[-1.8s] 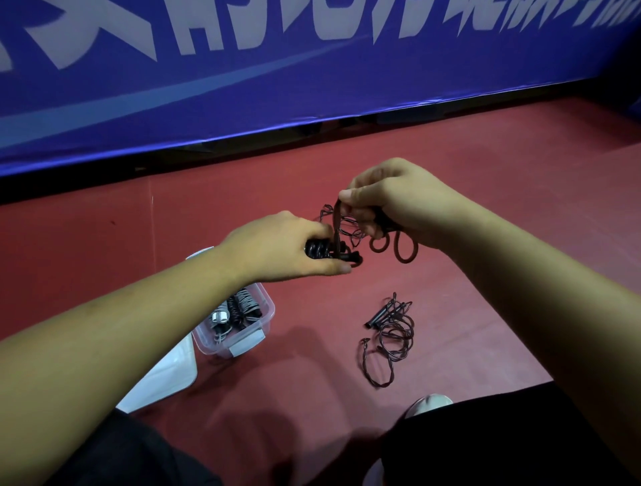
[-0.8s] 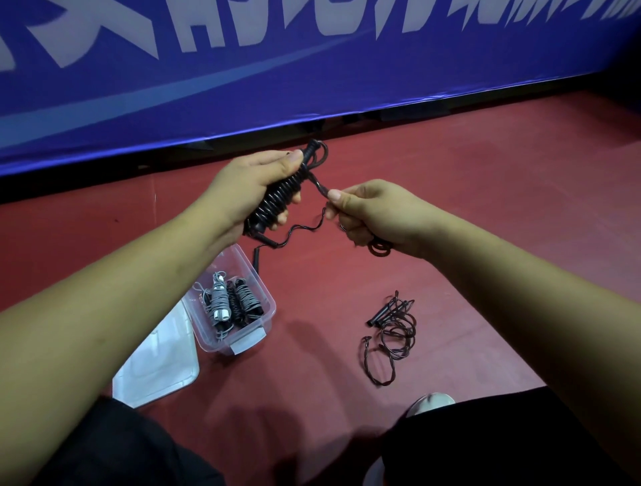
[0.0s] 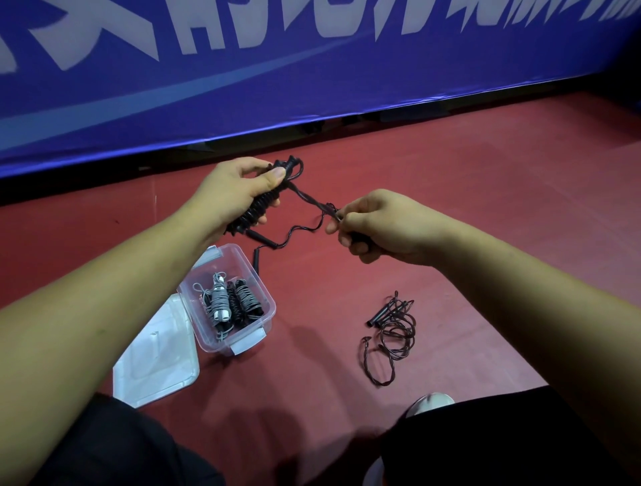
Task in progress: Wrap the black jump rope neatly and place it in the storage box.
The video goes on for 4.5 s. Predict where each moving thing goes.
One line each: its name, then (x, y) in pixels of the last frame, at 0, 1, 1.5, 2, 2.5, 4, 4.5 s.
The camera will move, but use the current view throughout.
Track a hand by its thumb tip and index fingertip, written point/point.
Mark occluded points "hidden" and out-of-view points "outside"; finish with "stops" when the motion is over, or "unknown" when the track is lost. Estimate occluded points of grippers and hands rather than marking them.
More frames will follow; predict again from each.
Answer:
black jump rope: (265, 196) (288, 211) (320, 237) (299, 213) (281, 200) (309, 232) (307, 224)
left hand: (285, 166)/(283, 169) (300, 223)/(291, 202) (348, 249)/(328, 248) (319, 164)/(324, 182) (308, 209)/(303, 183) (338, 191)/(331, 193) (317, 169)/(329, 184)
right hand: (345, 224)/(332, 237) (315, 212)/(323, 233) (336, 170)/(344, 194) (341, 202)/(338, 226) (344, 207)/(341, 228) (343, 190)/(343, 204) (351, 186)/(347, 186)

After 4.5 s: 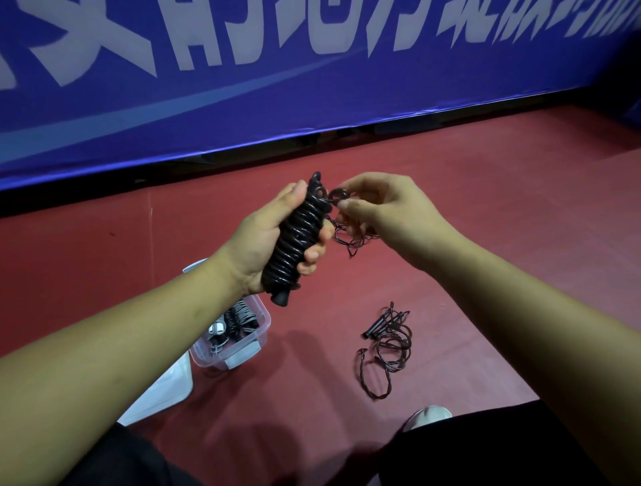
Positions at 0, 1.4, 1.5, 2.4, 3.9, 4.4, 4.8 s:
black jump rope: (298, 238) (293, 245) (294, 247) (296, 249) (267, 254) (218, 260) (188, 276)
left hand: (308, 186)/(320, 199) (310, 190)/(313, 191) (313, 192)/(313, 197) (322, 200)/(312, 213) (303, 207)/(296, 222) (242, 226)/(246, 237) (192, 245)/(199, 254)
right hand: (342, 201)/(338, 200) (335, 198)/(336, 188) (337, 206)/(339, 186) (331, 216)/(339, 205) (321, 202)/(315, 208) (260, 219)/(258, 224) (199, 242)/(200, 243)

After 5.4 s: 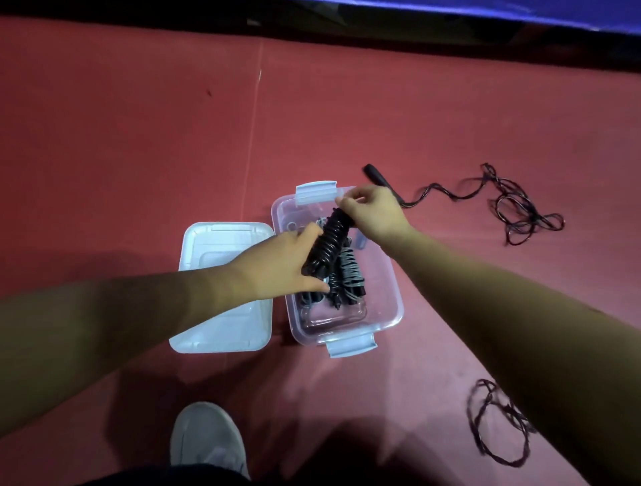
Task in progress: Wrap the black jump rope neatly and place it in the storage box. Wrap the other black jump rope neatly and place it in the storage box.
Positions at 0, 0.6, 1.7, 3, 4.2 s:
black jump rope: (327, 243) (333, 256) (339, 268) stops
black jump rope with twisted cord: (501, 421) (501, 421) (532, 390) outside outside
left hand: (330, 287)/(320, 241) (342, 285)/(318, 257) (519, 364)/(503, 349) outside (539, 97)/(563, 114)
right hand: (338, 200)/(342, 207) (352, 229)/(341, 217) (548, 391)/(558, 377) outside outside

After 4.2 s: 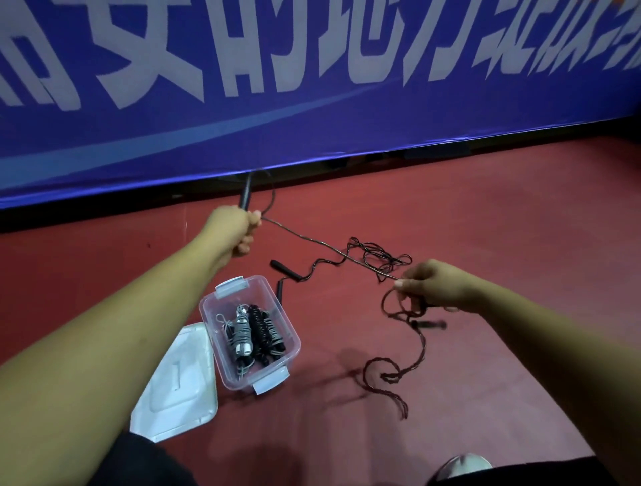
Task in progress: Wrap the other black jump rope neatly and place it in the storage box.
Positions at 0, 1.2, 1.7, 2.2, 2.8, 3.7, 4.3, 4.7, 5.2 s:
black jump rope with twisted cord: (401, 296) (414, 288) (376, 279) (408, 299) (412, 291) (401, 273) (404, 267) (412, 278) (383, 258)
left hand: (257, 218)/(258, 223) (267, 240)/(274, 240) (352, 236)/(347, 249) (278, 214)/(278, 225) (320, 241)/(327, 235) (376, 239)/(374, 232) (354, 227)/(356, 245) (386, 238)/(383, 254) (336, 203)/(344, 201)
right hand: (395, 284)/(406, 301) (396, 275)/(401, 287) (362, 255)/(365, 268) (400, 302)/(404, 306) (397, 265)/(391, 273) (395, 229)/(397, 242) (430, 192)/(428, 202) (412, 192)/(400, 217) (389, 234)/(366, 234)

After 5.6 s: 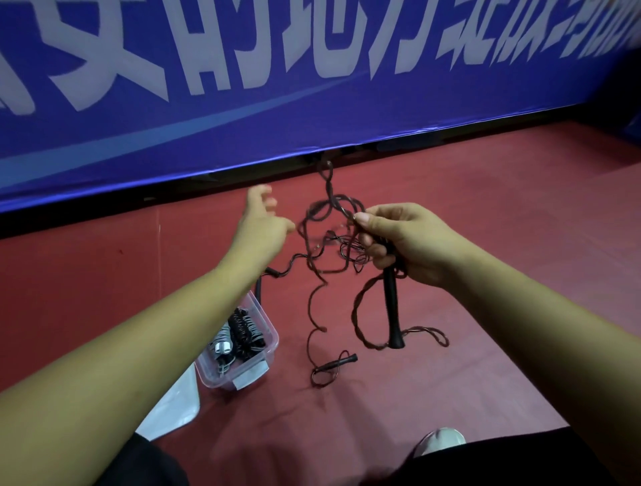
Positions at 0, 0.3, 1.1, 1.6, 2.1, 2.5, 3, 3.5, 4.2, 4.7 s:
black jump rope with twisted cord: (351, 246) (361, 237) (357, 228) (377, 239) (348, 258) (318, 263) (334, 278) (332, 247) (326, 228) (342, 254)
left hand: (293, 225)/(282, 197) (375, 261)/(356, 266) (340, 245)/(347, 244) (345, 271)/(342, 250) (308, 198)/(307, 202) (286, 197)/(283, 205) (305, 176)/(304, 197) (303, 269)/(296, 273) (280, 242)/(280, 249) (329, 234)/(328, 250)
right hand: (357, 221)/(359, 230) (372, 199)/(373, 198) (375, 215)/(371, 209) (389, 209)/(383, 219) (393, 221)/(375, 210) (382, 250)/(374, 254) (345, 235)/(352, 252) (410, 172)/(402, 182) (395, 230)/(402, 239) (372, 276)/(384, 218)

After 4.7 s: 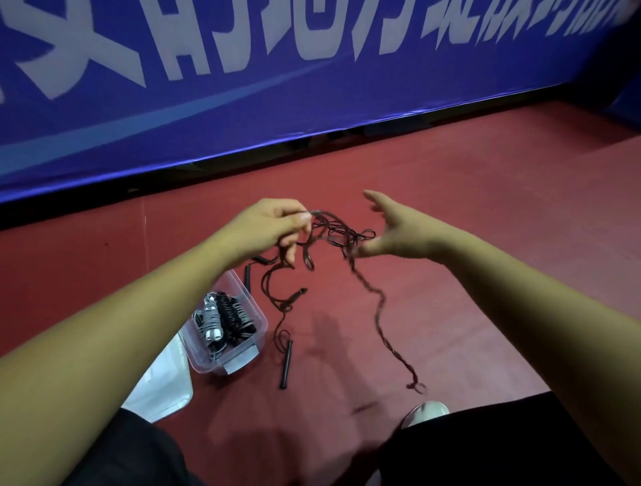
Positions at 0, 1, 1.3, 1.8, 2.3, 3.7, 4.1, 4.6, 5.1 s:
black jump rope with twisted cord: (320, 235) (327, 247) (339, 220) (317, 214) (283, 243) (305, 286) (309, 268) (313, 242) (322, 227)
left hand: (307, 216)/(306, 232) (321, 241)/(306, 246) (300, 268)/(294, 271) (288, 215)/(289, 224) (270, 186)/(280, 185) (335, 279)/(328, 270) (323, 257)/(323, 255) (317, 266)/(331, 251) (317, 249)/(320, 258)
right hand: (350, 256)/(363, 199) (329, 244)/(338, 252) (378, 170)/(387, 190) (376, 235)/(383, 196) (311, 246)/(320, 250) (332, 216)/(317, 230) (317, 268)/(330, 277) (349, 219)/(349, 224) (362, 207)/(364, 217)

